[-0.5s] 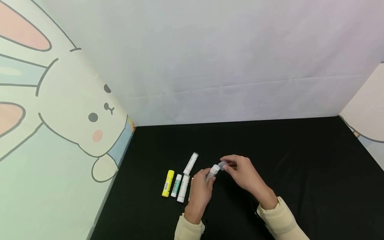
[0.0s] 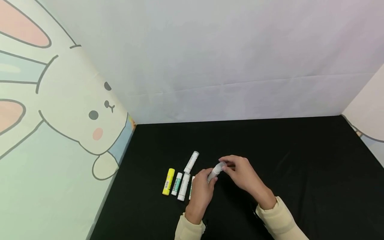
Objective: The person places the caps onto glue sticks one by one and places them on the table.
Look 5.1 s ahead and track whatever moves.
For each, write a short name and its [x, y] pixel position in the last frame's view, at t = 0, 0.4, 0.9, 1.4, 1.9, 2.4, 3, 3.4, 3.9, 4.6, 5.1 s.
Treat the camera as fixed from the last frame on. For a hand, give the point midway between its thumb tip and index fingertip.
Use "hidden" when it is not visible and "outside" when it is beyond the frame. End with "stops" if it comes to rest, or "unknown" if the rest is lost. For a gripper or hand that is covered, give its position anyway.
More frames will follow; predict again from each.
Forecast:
white glue stick: [214, 173] [214, 175] [214, 175] [214, 174] [214, 174] [215, 173] [212, 168] [210, 164] [206, 162] [204, 163] [202, 163]
translucent glue stick cap: [222, 165] [221, 167] [220, 168] [220, 167] [219, 168] [220, 168] [217, 163] [214, 158] [210, 156] [206, 157] [205, 158]
left hand: [217, 177] [218, 178] [218, 178] [219, 179] [218, 179] [218, 177] [214, 170] [211, 167] [204, 166] [201, 168] [201, 170]
right hand: [223, 166] [221, 168] [220, 169] [221, 168] [220, 169] [220, 169] [218, 163] [215, 159] [209, 156] [205, 157] [204, 158]

